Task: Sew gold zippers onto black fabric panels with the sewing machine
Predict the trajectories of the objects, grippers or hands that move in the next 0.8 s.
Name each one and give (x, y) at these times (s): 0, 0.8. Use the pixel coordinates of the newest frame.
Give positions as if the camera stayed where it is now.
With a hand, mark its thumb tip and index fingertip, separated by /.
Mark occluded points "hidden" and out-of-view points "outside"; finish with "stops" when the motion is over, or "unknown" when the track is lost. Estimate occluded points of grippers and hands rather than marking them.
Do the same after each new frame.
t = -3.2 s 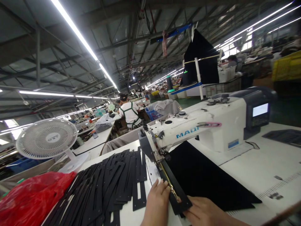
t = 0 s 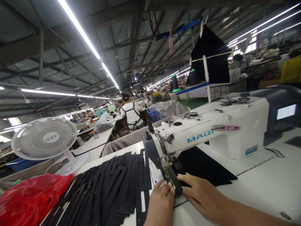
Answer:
left hand: (168, 191)/(177, 189) (167, 185)/(172, 189)
right hand: (184, 193)/(173, 191) (174, 192)/(169, 181)

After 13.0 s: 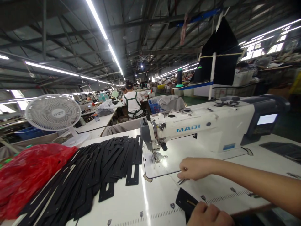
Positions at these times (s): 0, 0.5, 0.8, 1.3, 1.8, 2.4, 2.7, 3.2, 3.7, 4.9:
pink-handled thread snips: (182, 180) (172, 176) (174, 181) (159, 223) outside outside outside outside outside outside
right hand: (180, 177)/(191, 180) (171, 178)/(181, 180) (168, 197)/(181, 196) outside outside outside outside outside outside outside

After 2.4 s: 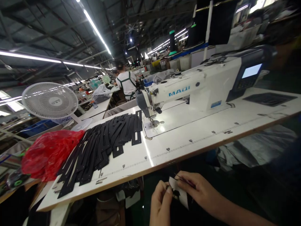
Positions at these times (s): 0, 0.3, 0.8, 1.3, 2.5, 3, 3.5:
black fabric panel with gold zipper: (186, 216) (192, 215) (196, 205) (197, 204) (198, 206) (205, 213) outside
pink-handled thread snips: (183, 180) (192, 181) (194, 179) (192, 178) (191, 178) (197, 178) (195, 176)
beige slotted template: (180, 192) (188, 192) (188, 171) (189, 170) (193, 175) (204, 196) (203, 204)
left hand: (172, 186)/(170, 198) (179, 186)/(176, 196) (180, 173)/(183, 175) (181, 175)/(183, 175) (185, 178)/(189, 181) (187, 187)/(189, 193) (193, 191)/(198, 206)
right hand: (174, 181)/(180, 192) (182, 180)/(185, 189) (199, 176)/(202, 199) (191, 172)/(197, 194) (191, 172)/(198, 191) (188, 180)/(203, 187) (180, 186)/(199, 195)

